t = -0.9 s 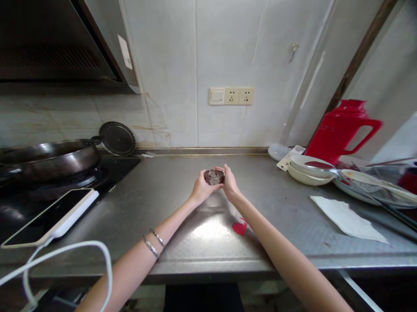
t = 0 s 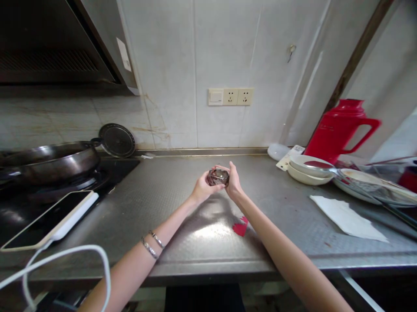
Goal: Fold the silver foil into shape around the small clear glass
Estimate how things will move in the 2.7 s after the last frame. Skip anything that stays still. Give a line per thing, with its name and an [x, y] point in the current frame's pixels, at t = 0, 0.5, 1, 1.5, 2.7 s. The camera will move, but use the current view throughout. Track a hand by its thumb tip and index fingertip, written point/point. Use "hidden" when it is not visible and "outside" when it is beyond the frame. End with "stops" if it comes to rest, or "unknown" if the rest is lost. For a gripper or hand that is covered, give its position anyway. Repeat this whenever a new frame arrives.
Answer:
small clear glass: [217, 177] [203, 171] stops
silver foil: [220, 176] [206, 171] [210, 172] [216, 174] [211, 183]
left hand: [225, 186]/[218, 173] [212, 176]/[198, 166] [212, 175]/[200, 167] [215, 178]/[207, 168] [211, 176]/[205, 166]
right hand: [230, 162]/[216, 166] [213, 170]/[208, 168] [215, 170]/[212, 167] [219, 169]/[217, 170] [212, 181]/[208, 179]

